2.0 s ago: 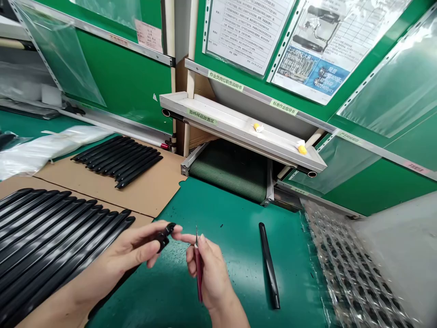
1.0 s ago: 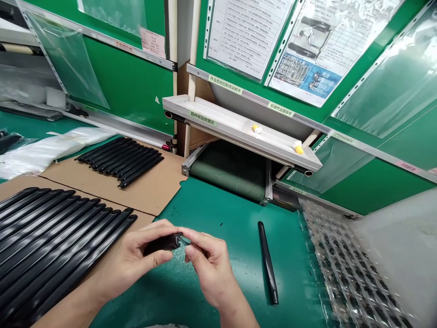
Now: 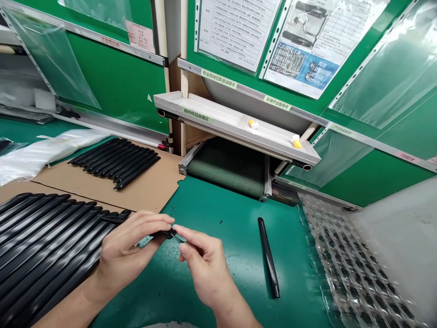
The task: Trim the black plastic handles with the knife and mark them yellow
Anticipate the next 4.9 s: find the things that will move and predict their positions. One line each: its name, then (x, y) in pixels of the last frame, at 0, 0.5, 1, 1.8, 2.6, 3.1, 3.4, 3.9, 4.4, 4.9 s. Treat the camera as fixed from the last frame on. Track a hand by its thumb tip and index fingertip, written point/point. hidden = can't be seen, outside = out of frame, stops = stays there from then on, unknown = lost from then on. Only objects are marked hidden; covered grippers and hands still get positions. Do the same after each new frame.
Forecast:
black plastic handle: (145, 226) (160, 230) (173, 221) (159, 211) (158, 210) (153, 212) (151, 213) (147, 203) (151, 212) (151, 212)
pink craft knife: (195, 250) (198, 247) (187, 265) (183, 259) (187, 255) (187, 253) (187, 256) (184, 248) stops
left hand: (166, 230)/(174, 231) (177, 236)/(179, 197) (179, 205)/(185, 206) (176, 196)/(173, 193) (176, 197)/(171, 197) (171, 196)/(166, 197) (168, 195)/(166, 197) (147, 192)/(162, 183) (159, 200)/(166, 193) (159, 202)/(163, 194)
right hand: (177, 249)/(171, 229) (183, 241)/(179, 224) (169, 258)/(168, 243) (172, 253)/(161, 251) (134, 284)/(174, 269) (133, 280)/(173, 263) (133, 281)/(173, 275) (157, 254)/(173, 254) (130, 282)/(173, 264) (135, 276)/(174, 258)

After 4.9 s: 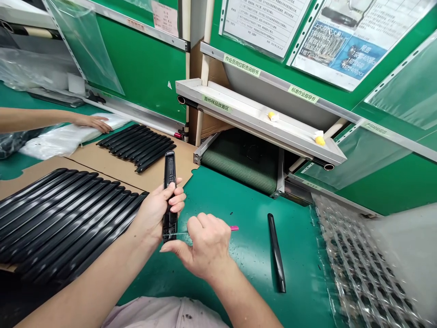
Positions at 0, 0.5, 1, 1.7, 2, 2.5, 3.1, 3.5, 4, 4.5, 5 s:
black plastic handle: (170, 195) (173, 195) (165, 186) (182, 202) (175, 191) (175, 192) (195, 195) (180, 200) (174, 203) (136, 195) (149, 207)
pink craft knife: (203, 231) (198, 236) (201, 238) (211, 230) (203, 244) (208, 238) (203, 249) (206, 240) (212, 219) (228, 199) (225, 213)
left hand: (177, 186)/(181, 179) (178, 181)/(186, 183) (169, 172)/(175, 190) (193, 184)/(189, 202) (184, 176)/(183, 195) (172, 174)/(194, 171) (195, 183)/(210, 178) (195, 179)/(195, 180) (190, 179)/(188, 182) (186, 190)/(181, 195) (184, 195)/(176, 205)
right hand: (159, 251)/(191, 240) (168, 236)/(189, 248) (185, 236)/(183, 231) (195, 224)/(193, 227) (185, 237)/(187, 255) (190, 232)/(195, 245) (188, 243)/(190, 265) (193, 238)/(188, 229) (202, 214)/(201, 207) (219, 190)/(216, 184) (217, 200)/(217, 193)

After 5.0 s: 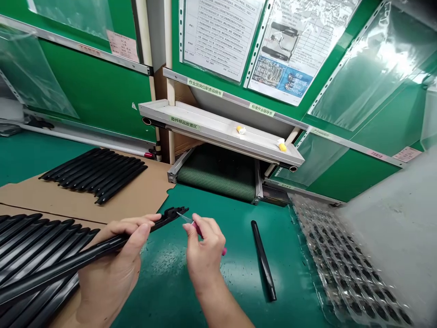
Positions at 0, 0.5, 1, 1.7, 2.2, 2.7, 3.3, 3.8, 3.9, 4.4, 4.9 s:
black plastic handle: (106, 248) (134, 237) (136, 239) (139, 240) (156, 242) (155, 241) (140, 234) (136, 275) (135, 275) (147, 231) (137, 222)
pink craft knife: (202, 233) (173, 255) (162, 269) (178, 260) (212, 194) (189, 234) (188, 239) (193, 232) (193, 230) (187, 238) (169, 256)
left hand: (150, 225)/(141, 238) (136, 202)/(148, 218) (138, 208)/(150, 220) (141, 205)/(153, 223) (161, 231)/(161, 245) (167, 243)/(161, 242) (168, 238)/(157, 249) (168, 248)/(163, 252) (169, 250)/(165, 250) (166, 229)/(161, 230) (141, 194)/(152, 196)
right hand: (192, 221)/(192, 213) (110, 300)/(150, 268) (117, 287)/(137, 283) (156, 262)/(153, 253) (195, 183)/(196, 178) (170, 232)/(163, 233) (135, 288)/(193, 250) (153, 242)/(183, 244) (149, 241)/(181, 238) (161, 245)/(174, 254) (106, 299)/(152, 263)

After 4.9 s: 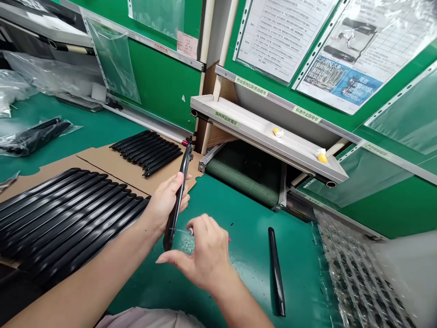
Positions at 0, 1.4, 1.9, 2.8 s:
black plastic handle: (178, 198) (175, 214) (184, 212) (86, 161)
pink craft knife: (201, 235) (217, 188) (234, 195) (210, 225)
left hand: (185, 174)/(193, 178) (183, 189)/(189, 202) (184, 197)/(189, 199) (128, 197)/(147, 177)
right hand: (156, 253)/(186, 236) (204, 179)/(204, 175) (221, 182)/(214, 189) (172, 229)/(182, 235)

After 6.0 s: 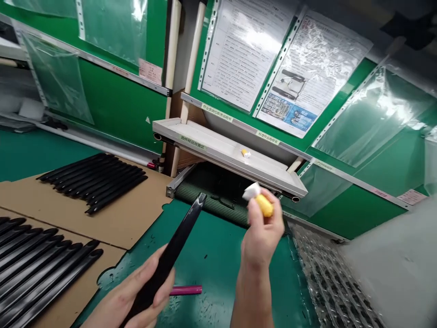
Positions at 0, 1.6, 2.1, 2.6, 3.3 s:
black plastic handle: (166, 261) (169, 281) (167, 276) (165, 271) (152, 267)
yellow marker with white tip: (259, 200) (204, 231) (182, 262) (233, 216) (162, 275)
left hand: (163, 255)/(159, 299) (162, 277)/(166, 315) unknown
right hand: (255, 201)/(255, 194) (186, 237)/(189, 251) (184, 232)/(188, 245) (227, 202)/(231, 215) (153, 265)/(156, 276)

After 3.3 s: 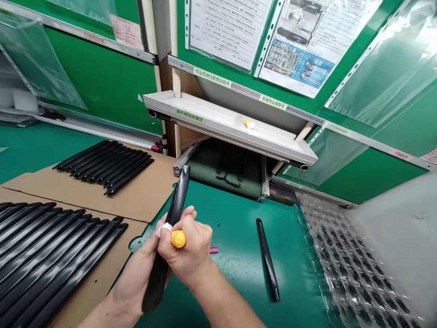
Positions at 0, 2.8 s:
black plastic handle: (169, 232) (112, 198)
yellow marker with white tip: (173, 236) (150, 257)
left hand: (169, 223)/(182, 212) (109, 192)/(120, 202)
right hand: (167, 230)/(173, 239) (147, 244)/(148, 258)

